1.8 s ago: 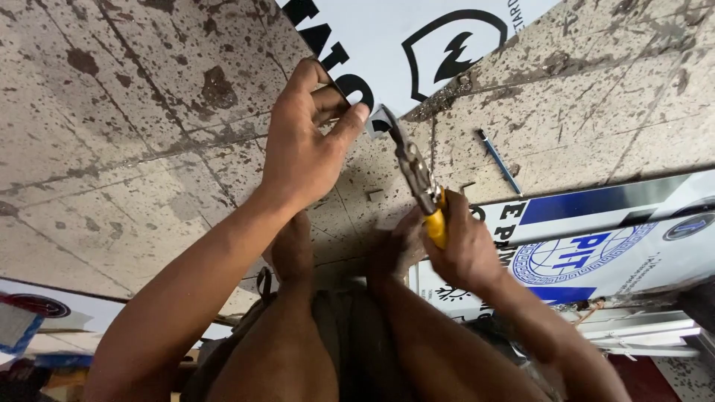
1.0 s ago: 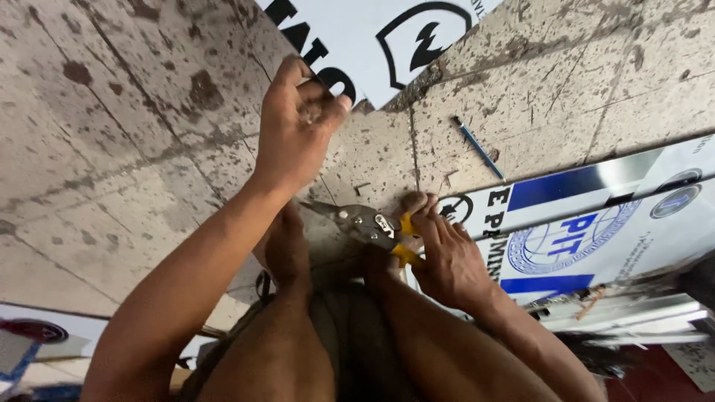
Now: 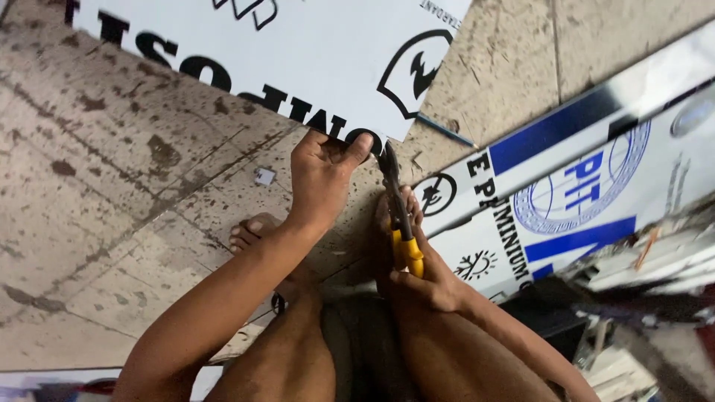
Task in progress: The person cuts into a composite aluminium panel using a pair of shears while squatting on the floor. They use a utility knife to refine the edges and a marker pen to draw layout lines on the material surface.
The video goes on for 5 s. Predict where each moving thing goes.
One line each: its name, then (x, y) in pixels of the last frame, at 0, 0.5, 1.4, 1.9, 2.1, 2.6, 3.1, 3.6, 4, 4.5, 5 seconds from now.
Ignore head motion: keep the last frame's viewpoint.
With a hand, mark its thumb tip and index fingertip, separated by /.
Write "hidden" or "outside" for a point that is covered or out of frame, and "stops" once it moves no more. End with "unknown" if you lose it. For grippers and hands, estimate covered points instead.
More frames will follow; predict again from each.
yellow-handled metal shears: (400, 210) (423, 215) (428, 217) (472, 202) (516, 167) (558, 129) (564, 133) (565, 135) (359, 202) (354, 198) (350, 197)
white and blue printed aluminium composite panel: (279, 50) (286, 48) (314, 58) outside (173, 14) (182, 134) (196, 148) (203, 172) (209, 165) (228, 164) (237, 162)
left hand: (363, 139)/(352, 137) (401, 142)/(390, 141) (436, 153)/(417, 175) (328, 129)/(307, 103) (271, 181)/(257, 154) (151, 303)/(125, 303) (147, 303)/(141, 300) (294, 222)/(284, 190) (266, 195)/(291, 191) (279, 194)/(303, 191) (287, 194)/(308, 190)
right hand: (392, 275)/(392, 221) (403, 283)/(408, 240) (407, 271)/(423, 245) (449, 246)/(492, 221) (481, 207)/(531, 193) (514, 172)/(568, 157) (510, 177)/(576, 157) (549, 184)/(548, 173) (380, 252)/(384, 224) (376, 246)/(380, 219) (373, 248)/(373, 224)

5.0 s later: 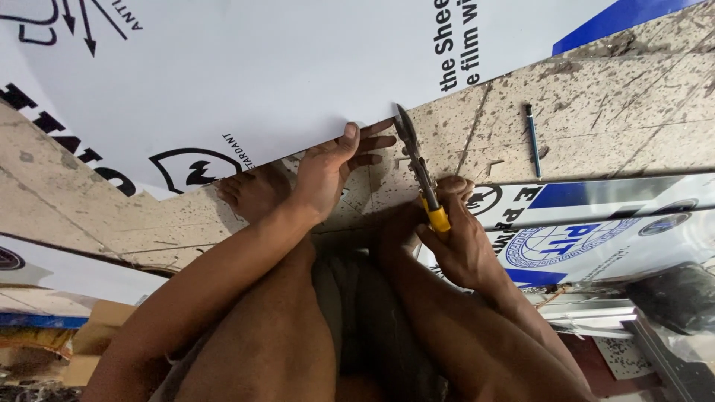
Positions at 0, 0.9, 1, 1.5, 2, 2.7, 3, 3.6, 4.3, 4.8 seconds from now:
yellow-handled metal shears: (421, 171) (421, 180) (423, 191) (415, 188) (411, 187) (410, 188) (409, 188) (409, 187) (406, 182) (413, 187)
white and blue printed aluminium composite panel: (307, 61) (314, 69) (309, 62) (313, 73) (314, 74) (312, 70) (315, 72) (316, 73) (317, 78) (295, 58)
left hand: (351, 132)/(367, 137) (348, 135)/(374, 142) (340, 128)/(382, 132) (322, 146)/(350, 151) (341, 137)/(355, 126) (344, 138)/(363, 133) (346, 138)/(362, 127) (343, 133)/(366, 134) (341, 133)/(364, 139) (327, 122)/(363, 123)
right hand: (423, 233)/(431, 209) (417, 242)/(430, 209) (427, 252)/(435, 217) (414, 250)/(422, 210) (412, 255)/(413, 208) (410, 260)/(407, 209) (406, 259)/(407, 205) (407, 257)/(407, 201) (410, 247)/(413, 208) (414, 255)/(414, 205)

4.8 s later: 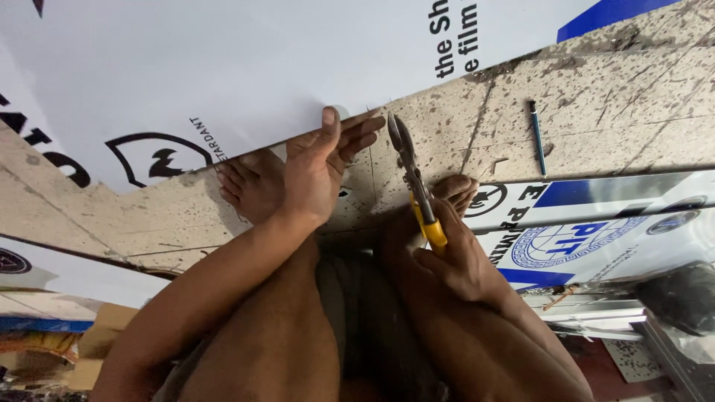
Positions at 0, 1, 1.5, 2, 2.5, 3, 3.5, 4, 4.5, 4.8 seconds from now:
yellow-handled metal shears: (416, 184) (487, 169) (506, 140) (509, 128) (506, 131) (502, 132) (496, 140) (494, 155) (515, 147) (520, 135)
white and blue printed aluminium composite panel: (296, 56) outside outside outside outside outside outside outside stops
left hand: (329, 118)/(365, 120) (224, 59)/(212, 55) (236, 40)/(225, 12) (237, 23)/outside (225, 35)/(215, 14) (281, 73)/(287, 33) (489, 53)/(468, 30) (518, 24)/(468, 76) (532, 38)/(533, 27) (526, 42)/(521, 59)
right hand: (418, 254)/(417, 203) (456, 239)/(455, 205) (481, 203)/(481, 174) (492, 188)/(495, 165) (488, 182)/(486, 163) (486, 185)/(496, 167) (486, 193)/(494, 162) (486, 209)/(492, 162) (505, 199)/(510, 160) (509, 188)/(510, 153)

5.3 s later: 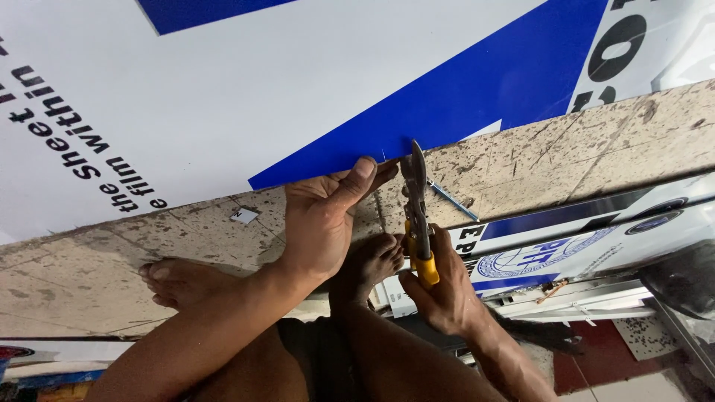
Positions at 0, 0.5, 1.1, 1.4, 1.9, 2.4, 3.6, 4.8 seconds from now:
yellow-handled metal shears: (418, 214) (420, 211) (437, 254) (470, 248) (567, 274) (502, 289) (523, 287) (504, 271)
white and blue printed aluminium composite panel: (218, 95) (219, 91) (225, 95) (133, 125) (135, 158) hidden hidden outside
left hand: (369, 163)/(326, 205) (369, 164)/(324, 207) (259, 221)/(253, 236) (170, 277)/(161, 283) (245, 311)/(261, 304) unknown
right hand: (404, 274)/(410, 246) (408, 266)/(418, 249) (413, 310)/(421, 266) (438, 291)/(458, 257) (486, 289)/(516, 268) (448, 309)/(469, 292) (466, 304)/(485, 281) (445, 287)/(469, 269)

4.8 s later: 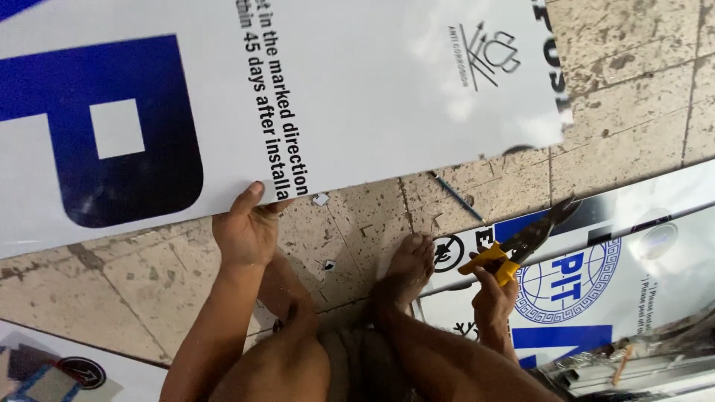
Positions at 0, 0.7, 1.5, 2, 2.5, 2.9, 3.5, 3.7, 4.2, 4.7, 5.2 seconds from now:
yellow-handled metal shears: (518, 246) (419, 248) (411, 224) (409, 217) (408, 217) (411, 223) (411, 226) (406, 227) (405, 220) (404, 215) (403, 210)
white and blue printed aluminium composite panel: (257, 100) (301, 124) (330, 129) (325, 134) (325, 132) (324, 133) (326, 130) (332, 138) (333, 134) (333, 136) (333, 142)
left hand: (257, 178)/(250, 157) (314, 184)/(315, 185) (351, 168)/(354, 170) (352, 170)/(369, 170) (353, 172)/(364, 172) (351, 169)/(362, 190) (353, 168)/(357, 174) (357, 175)/(366, 176) (359, 170)/(364, 176) (361, 169)/(364, 169) (358, 181)/(369, 192)
right hand: (475, 271)/(492, 255) (417, 298)/(407, 274) (412, 271)/(408, 231) (406, 266)/(408, 220) (406, 261)/(405, 235) (408, 267)/(412, 243) (404, 271)/(415, 231) (404, 272)/(413, 222) (401, 263)/(408, 218) (397, 257)/(400, 222) (397, 247)/(404, 219)

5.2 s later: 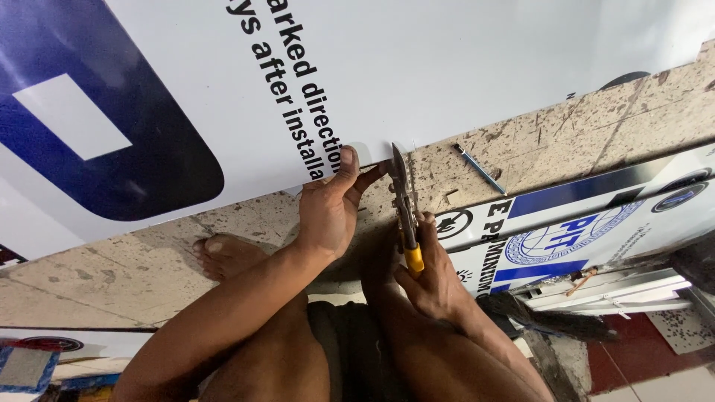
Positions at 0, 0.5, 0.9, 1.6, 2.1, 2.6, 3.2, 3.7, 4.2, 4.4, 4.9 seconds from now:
yellow-handled metal shears: (406, 209) (404, 206) (421, 228) (409, 231) (385, 230) (349, 232) (347, 230) (350, 233) (351, 222) stops
white and blue printed aluminium composite panel: (302, 78) (302, 78) (285, 80) (164, 143) (207, 127) (201, 119) (239, 120) (246, 124) (239, 123) (234, 128) (244, 122)
left hand: (343, 161)/(359, 174) (342, 159)/(361, 163) (318, 177)/(323, 189) (206, 253)/(179, 232) (208, 241)/(211, 203) (198, 199)/(226, 166) (245, 200)/(313, 179) (243, 195)/(311, 176) (238, 197)/(309, 180) (233, 200)/(306, 181) (242, 192)/(309, 176)
right hand: (396, 263)/(406, 222) (393, 265)/(402, 224) (408, 291)/(413, 245) (394, 299)/(394, 252) (375, 294)/(381, 244) (360, 294)/(365, 239) (362, 297)/(359, 255) (362, 302)/(353, 254) (358, 288)/(361, 249) stops

